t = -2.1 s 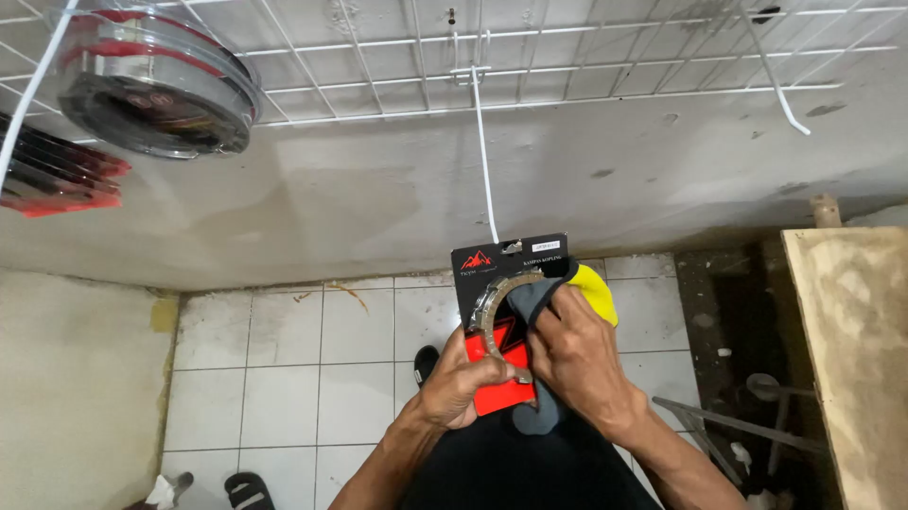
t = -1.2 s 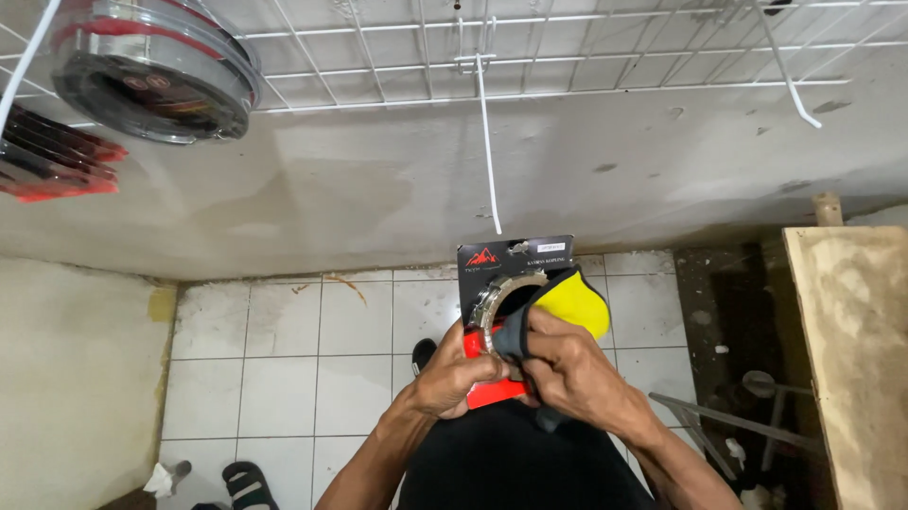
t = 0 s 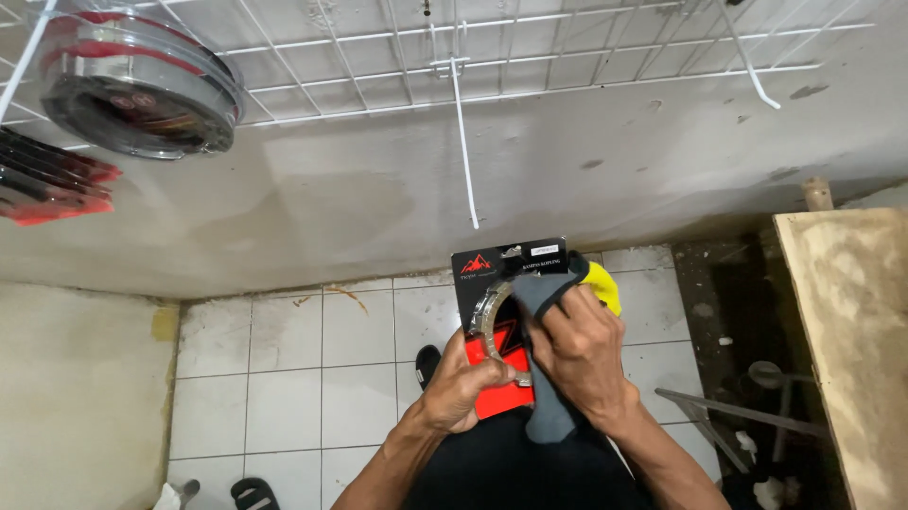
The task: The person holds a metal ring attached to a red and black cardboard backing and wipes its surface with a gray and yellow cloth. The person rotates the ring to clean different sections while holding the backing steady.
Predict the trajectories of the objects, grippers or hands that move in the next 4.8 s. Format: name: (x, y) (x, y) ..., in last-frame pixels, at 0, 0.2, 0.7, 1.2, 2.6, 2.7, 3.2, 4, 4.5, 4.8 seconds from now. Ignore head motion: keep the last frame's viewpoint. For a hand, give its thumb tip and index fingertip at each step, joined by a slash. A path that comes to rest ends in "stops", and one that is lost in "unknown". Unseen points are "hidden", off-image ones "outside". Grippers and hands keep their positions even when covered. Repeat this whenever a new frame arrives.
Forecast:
metal ring on red and black card: (511, 327) (514, 329) (516, 324) (517, 315) (498, 320) (504, 320) (520, 334) (520, 344) (515, 340) (509, 334)
gray and yellow cloth: (553, 320) (548, 304) (569, 313) (592, 268) (569, 347) (567, 328) (568, 343) (561, 359) (557, 329) (563, 325)
left hand: (500, 374)/(507, 324) (506, 378)/(517, 323) (511, 377)/(517, 309) (515, 364)/(521, 325) (493, 344)/(514, 318) (502, 349)/(516, 316) (514, 367)/(521, 331) (513, 372)/(524, 336) (514, 367)/(519, 316) (509, 370)/(512, 328)
right hand: (533, 314)/(524, 292) (523, 305)/(512, 280) (547, 296)/(558, 284) (577, 318)/(553, 300) (562, 334)/(555, 316) (548, 327)/(547, 311) (546, 308)/(552, 305) (528, 317)/(544, 314) (538, 313)/(539, 314) (548, 315)/(558, 324)

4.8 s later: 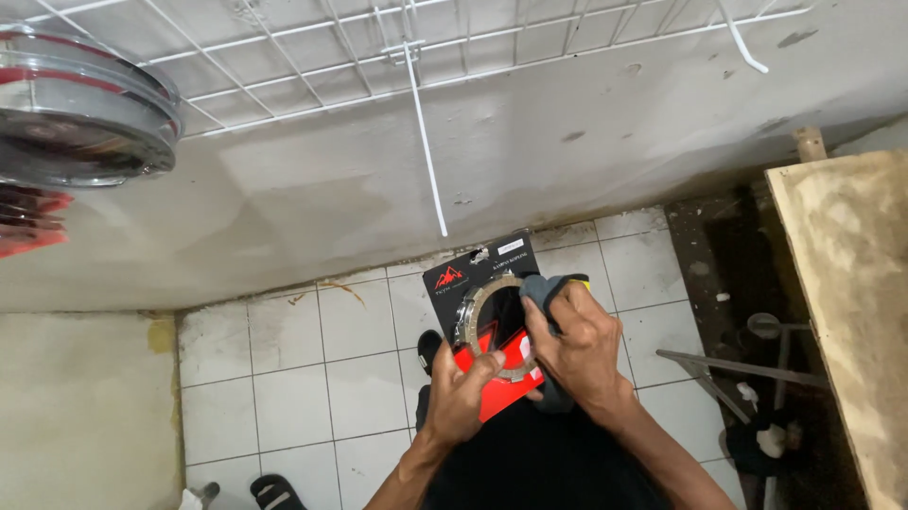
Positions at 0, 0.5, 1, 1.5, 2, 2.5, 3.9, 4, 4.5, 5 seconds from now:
metal ring on red and black card: (494, 326) (485, 314) (485, 320) (504, 329) (512, 342) (490, 337) (476, 321) (475, 322) (476, 326) (484, 334)
gray and yellow cloth: (548, 312) (545, 326) (550, 331) (557, 336) (553, 346) (553, 311) (544, 329) (544, 331) (550, 338) (557, 340)
left hand: (496, 364)/(496, 319) (503, 364)/(505, 322) (495, 362)/(501, 321) (507, 372)/(511, 343) (506, 383)/(511, 352) (497, 380)/(501, 341) (490, 368)/(483, 329) (490, 370)/(482, 330) (488, 371)/(472, 325) (494, 379)/(487, 330)
right hand: (531, 302)/(543, 311) (523, 284)/(534, 295) (542, 288)/(552, 302) (540, 298)/(558, 305) (527, 317)/(537, 318) (531, 318)/(542, 307) (529, 337)/(525, 348) (527, 341)/(526, 348) (532, 324)/(544, 348) (533, 328)/(539, 329)

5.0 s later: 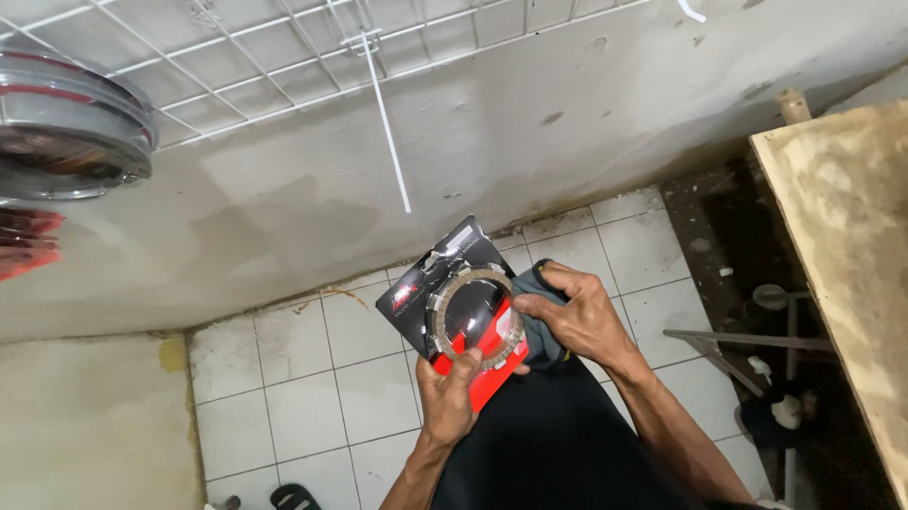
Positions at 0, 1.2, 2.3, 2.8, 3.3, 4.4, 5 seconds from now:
metal ring on red and black card: (465, 315) (470, 309) (470, 302) (457, 300) (445, 300) (465, 303) (466, 310)
gray and yellow cloth: (539, 315) (531, 258) (523, 305) (527, 272) (527, 299) (528, 328) (531, 302)
left hand: (478, 356)/(468, 310) (482, 354)/(481, 312) (479, 343)/(475, 316) (471, 347)/(469, 312) (458, 339)/(462, 320) (473, 338)/(463, 318) (468, 346)/(458, 321)
right hand: (515, 305)/(521, 306) (526, 276)/(517, 263) (509, 356)/(493, 356) (513, 328)/(516, 326) (519, 327)/(520, 320) (524, 326)/(505, 331) (517, 336)/(502, 347)

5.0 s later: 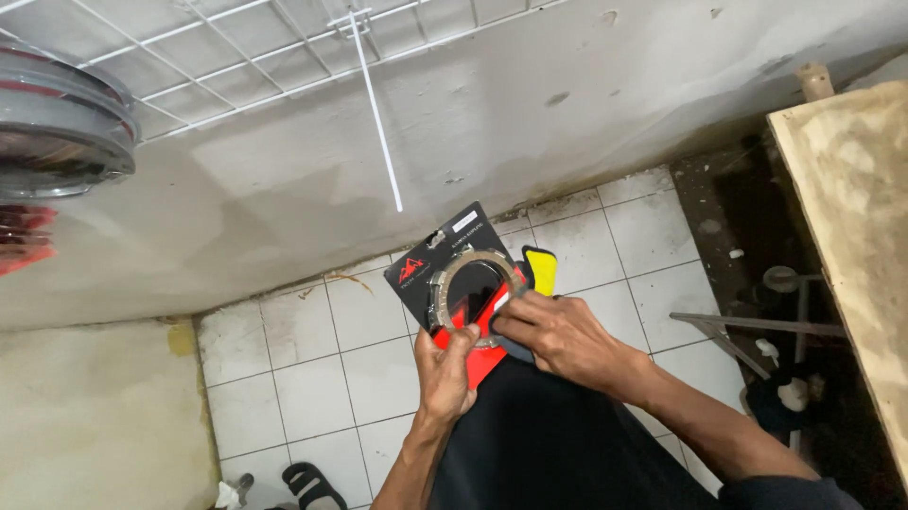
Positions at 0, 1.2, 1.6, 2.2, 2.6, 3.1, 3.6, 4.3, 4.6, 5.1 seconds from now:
metal ring on red and black card: (468, 296) (454, 290) (449, 288) (458, 290) (461, 294) (481, 305) (464, 296) (464, 295) (460, 295) (479, 311)
gray and yellow cloth: (533, 289) (526, 272) (529, 277) (521, 300) (511, 303) (511, 291) (537, 315) (544, 312) (545, 323) (556, 304)
left hand: (470, 333)/(460, 308) (452, 324)/(442, 298) (453, 325)/(439, 305) (468, 329)/(468, 321) (465, 334)/(462, 306) (485, 341)/(485, 309) (469, 328)/(463, 307) (460, 337)/(456, 319) (454, 336)/(450, 322) (465, 348)/(468, 323)
right hand: (519, 324)/(504, 335) (523, 334)/(504, 321) (514, 320)/(510, 311) (517, 338)/(503, 325) (502, 347)/(497, 338) (511, 296)/(483, 285) (535, 325)/(527, 335) (531, 309)/(530, 273) (535, 311)/(528, 295) (541, 298)/(536, 289)

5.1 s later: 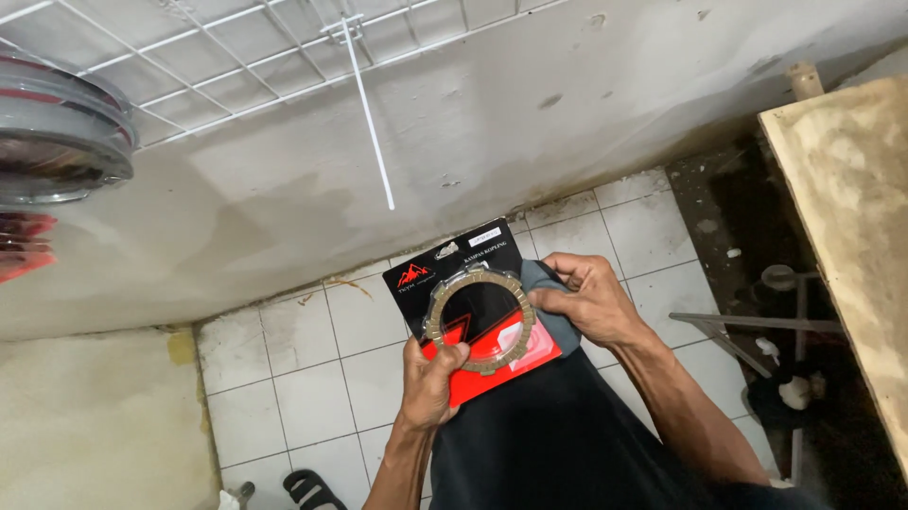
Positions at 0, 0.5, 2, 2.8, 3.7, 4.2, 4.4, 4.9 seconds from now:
metal ring on red and black card: (474, 315) (494, 327) (499, 348) (497, 357) (465, 314) (484, 292) (470, 265) (516, 232)
gray and yellow cloth: (550, 306) (557, 287) (520, 287) (555, 314) (545, 255) (533, 222) (552, 276) (590, 204)
left hand: (461, 351)/(464, 327) (474, 363)/(487, 345) (468, 378)/(486, 353) (469, 384)/(485, 347) (442, 348)/(451, 318) (461, 327)/(473, 298) (452, 302)/(457, 272) (495, 270)/(499, 252)
right hand: (536, 300)/(530, 291) (528, 280)/(539, 278) (514, 304)/(525, 304) (544, 315)/(535, 314) (568, 252)/(548, 263) (534, 227)/(527, 239) (538, 250)/(534, 266) (577, 185)/(564, 188)

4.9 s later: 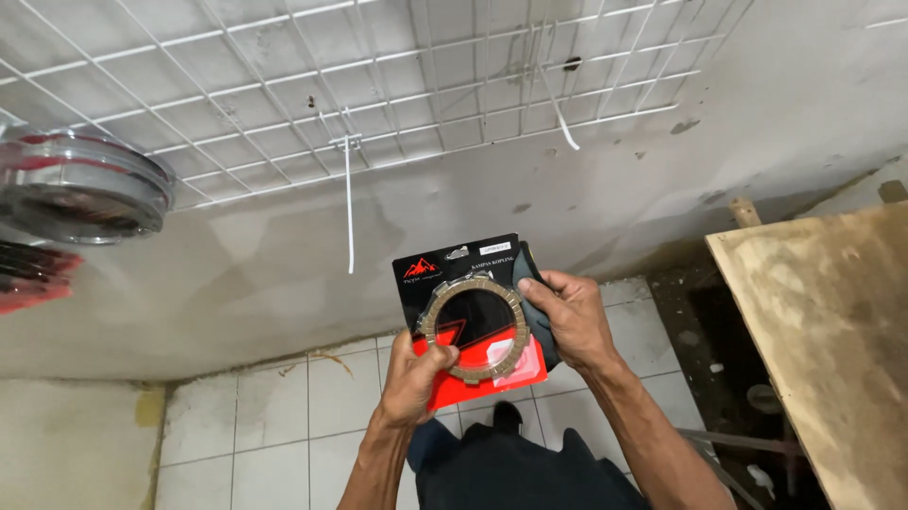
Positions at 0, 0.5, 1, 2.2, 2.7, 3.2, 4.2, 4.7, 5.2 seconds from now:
metal ring on red and black card: (471, 323) (459, 279) (458, 270) (473, 313) (472, 320) (447, 292) (456, 303) (464, 301) (468, 303)
gray and yellow cloth: (536, 306) (525, 335) (521, 312) (553, 323) (553, 321) (520, 372) (518, 353) (518, 363) (525, 362)
left hand: (449, 354)/(454, 338) (437, 312)/(446, 289) (453, 310)/(445, 295) (451, 344)/(462, 318) (451, 346)/(456, 323) (442, 324)/(432, 312) (460, 333)/(448, 315) (468, 335)/(450, 312) (474, 340)/(457, 321)
right hand: (526, 289)/(517, 290) (532, 304)/(521, 308) (523, 296)/(518, 290) (536, 310)/(544, 321) (524, 286)/(533, 299) (508, 333)/(512, 334) (502, 330)/(527, 316) (506, 336)/(518, 327) (517, 331)/(526, 322)

